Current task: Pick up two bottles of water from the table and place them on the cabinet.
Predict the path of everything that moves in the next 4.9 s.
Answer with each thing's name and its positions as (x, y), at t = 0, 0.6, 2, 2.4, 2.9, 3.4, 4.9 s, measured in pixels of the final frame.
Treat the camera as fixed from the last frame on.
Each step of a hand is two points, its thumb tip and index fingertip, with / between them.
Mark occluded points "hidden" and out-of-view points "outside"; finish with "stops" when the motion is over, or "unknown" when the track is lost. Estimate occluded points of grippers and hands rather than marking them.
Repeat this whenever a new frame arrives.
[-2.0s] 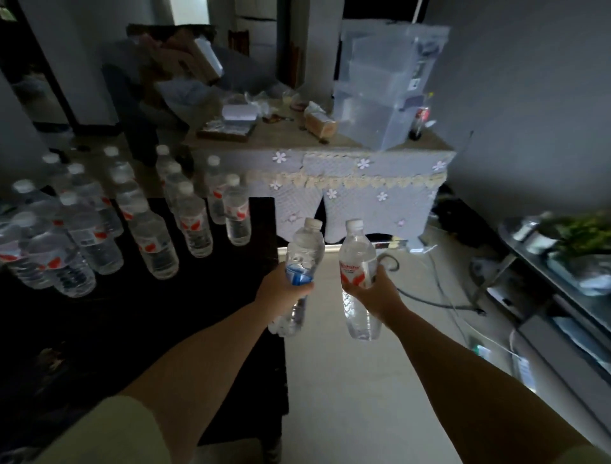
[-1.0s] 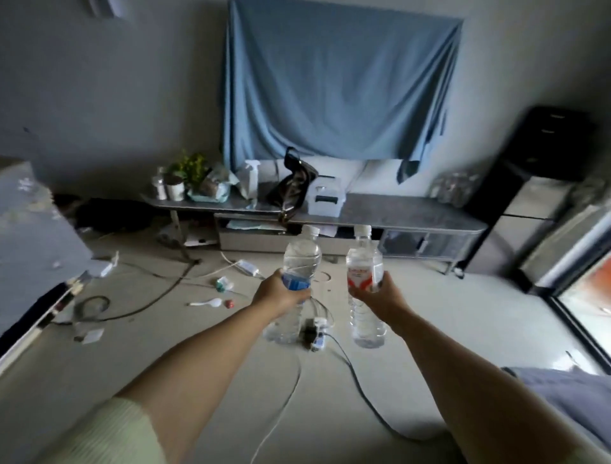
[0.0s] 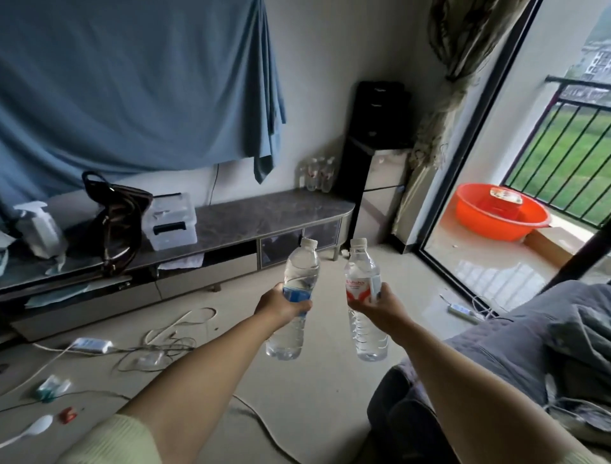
water bottle with blue label: (295, 298) (320, 225) (330, 157) (326, 159) (322, 174) (321, 180) (323, 180)
water bottle with red label: (365, 298) (373, 238) (356, 162) (352, 166) (341, 178) (341, 185) (339, 147)
left hand: (313, 302)/(298, 293) (331, 230)/(322, 226) (336, 159)/(329, 160) (332, 162)/(326, 163) (326, 178)/(321, 177) (326, 182)/(319, 183) (313, 126)/(305, 127)
right hand: (345, 299)/(364, 293) (358, 233)/(372, 232) (349, 158)/(356, 160) (346, 162)/(353, 163) (335, 176)/(341, 176) (335, 183)/(341, 182) (322, 132)/(322, 136)

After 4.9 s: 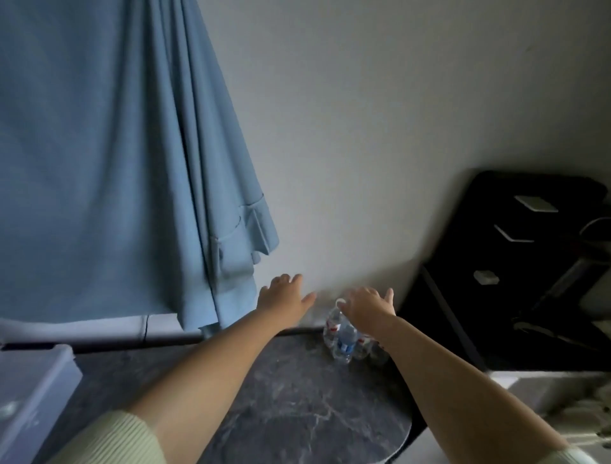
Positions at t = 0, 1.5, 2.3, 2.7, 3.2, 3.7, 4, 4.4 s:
left hand: (313, 290)/(299, 279) outside unknown
right hand: (340, 300)/(345, 298) outside unknown

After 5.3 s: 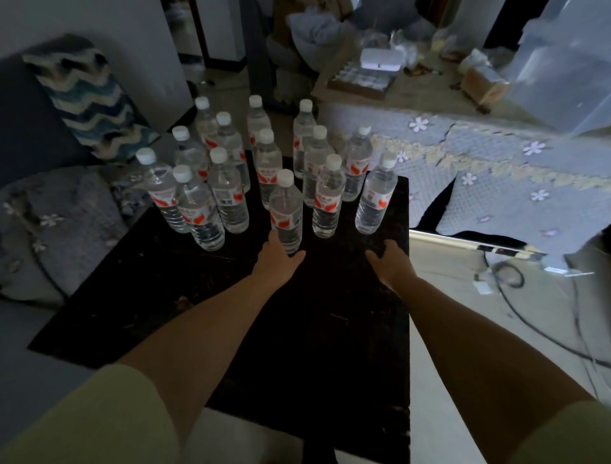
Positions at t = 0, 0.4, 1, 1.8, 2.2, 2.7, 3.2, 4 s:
water bottle with red label: (285, 212) (284, 211) (292, 217) (365, 271) (512, 368) outside hidden hidden
water bottle with red label: (376, 196) (378, 193) (375, 203) (450, 319) outside hidden hidden hidden
left hand: (305, 250)/(275, 228) (304, 221)/(266, 210) (307, 227)/(282, 216) (375, 291)/(363, 264) (519, 404)/(501, 354) outside unknown
right hand: (365, 252)/(385, 243) (359, 209)/(385, 197) (357, 217)/(378, 209) (423, 325)/(462, 323) outside unknown

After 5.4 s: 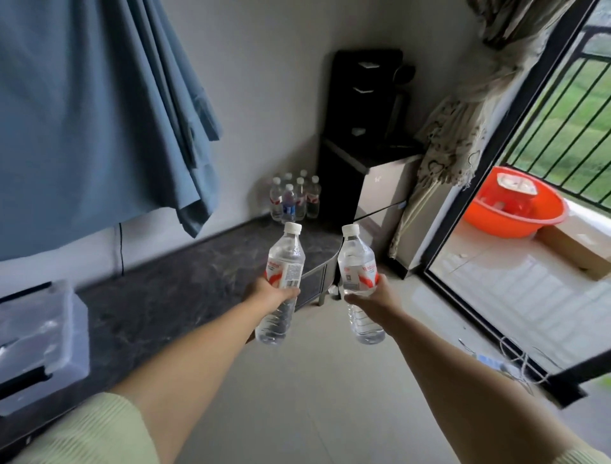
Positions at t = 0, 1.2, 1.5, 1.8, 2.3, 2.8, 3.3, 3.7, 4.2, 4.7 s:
water bottle with red label: (282, 282) (307, 191) (308, 200) (309, 209) (309, 211) (310, 206) (310, 206) (310, 206) hidden hidden
water bottle with red label: (360, 283) (341, 190) (333, 196) (330, 207) (327, 211) (325, 201) (325, 201) (325, 201) hidden hidden
left hand: (301, 291)/(282, 288) (317, 193)/(304, 194) (316, 203)/(304, 203) (317, 213)/(306, 212) (318, 213)/(302, 214) (316, 203)/(298, 202) (304, 142)/(290, 138) (290, 130)/(276, 127) (261, 165)/(246, 173) (240, 279)/(215, 307)
right hand: (345, 299)/(360, 282) (332, 195)/(343, 192) (326, 202)/(336, 200) (323, 213)/(333, 210) (317, 214)/(330, 213) (325, 206)/(339, 199) (319, 152)/(325, 147) (310, 140)/(311, 139) (278, 167)/(273, 164) (252, 254)/(234, 247)

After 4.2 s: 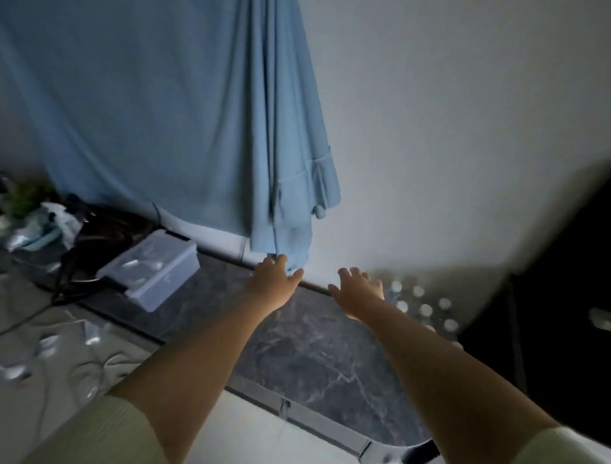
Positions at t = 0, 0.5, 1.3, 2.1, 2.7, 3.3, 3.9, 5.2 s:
left hand: (299, 270)/(284, 265) (19, 405)/outside unknown
right hand: (331, 283)/(341, 273) (113, 378)/(136, 347) unknown

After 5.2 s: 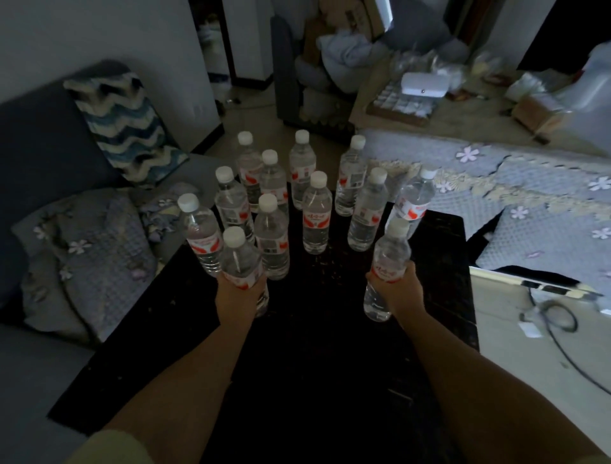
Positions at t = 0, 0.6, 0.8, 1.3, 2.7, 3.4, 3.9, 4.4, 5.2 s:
water bottle with red label: (244, 273) (355, 339) (430, 369) (579, 415) hidden hidden hidden hidden hidden
water bottle with red label: (387, 271) (483, 346) (573, 397) outside hidden hidden hidden hidden hidden
left hand: (264, 276)/(236, 264) (378, 354)/(342, 321) (461, 393)/(413, 347) outside/(560, 392) unknown
right hand: (366, 274)/(393, 263) (454, 350)/(483, 330) (536, 400)/(569, 374) outside unknown

